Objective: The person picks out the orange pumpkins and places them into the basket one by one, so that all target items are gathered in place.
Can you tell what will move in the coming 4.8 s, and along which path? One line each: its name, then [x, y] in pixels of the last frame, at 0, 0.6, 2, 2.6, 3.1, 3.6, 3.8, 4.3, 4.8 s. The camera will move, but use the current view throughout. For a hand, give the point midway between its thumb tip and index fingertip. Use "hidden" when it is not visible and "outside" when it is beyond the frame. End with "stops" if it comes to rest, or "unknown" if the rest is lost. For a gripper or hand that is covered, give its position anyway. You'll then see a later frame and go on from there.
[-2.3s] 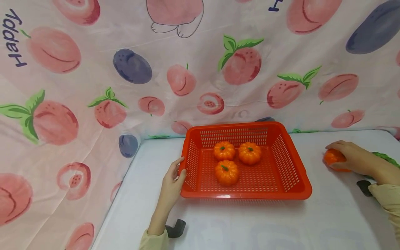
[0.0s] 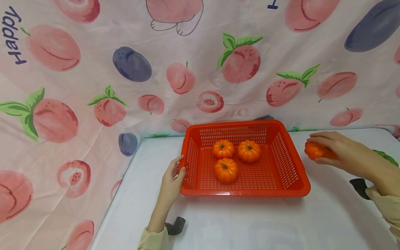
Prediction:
small orange pumpkin: [318, 150] [310, 148] [288, 146] [274, 148] [265, 152] [259, 156] [257, 157] [254, 161] [251, 164]
right hand: [312, 152] [304, 151] [282, 150] [268, 151] [259, 154] [254, 158] [252, 160] [248, 163] [246, 165]

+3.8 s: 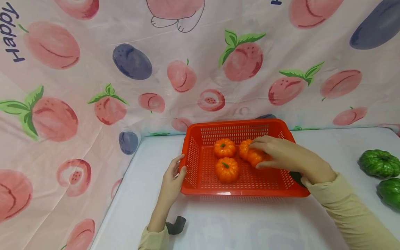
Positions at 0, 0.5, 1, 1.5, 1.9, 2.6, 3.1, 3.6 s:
small orange pumpkin: [259, 157] [255, 161] [253, 163] [250, 164] [250, 166] [251, 167] [250, 171] [250, 171]
right hand: [253, 159] [250, 162] [247, 164] [245, 166] stops

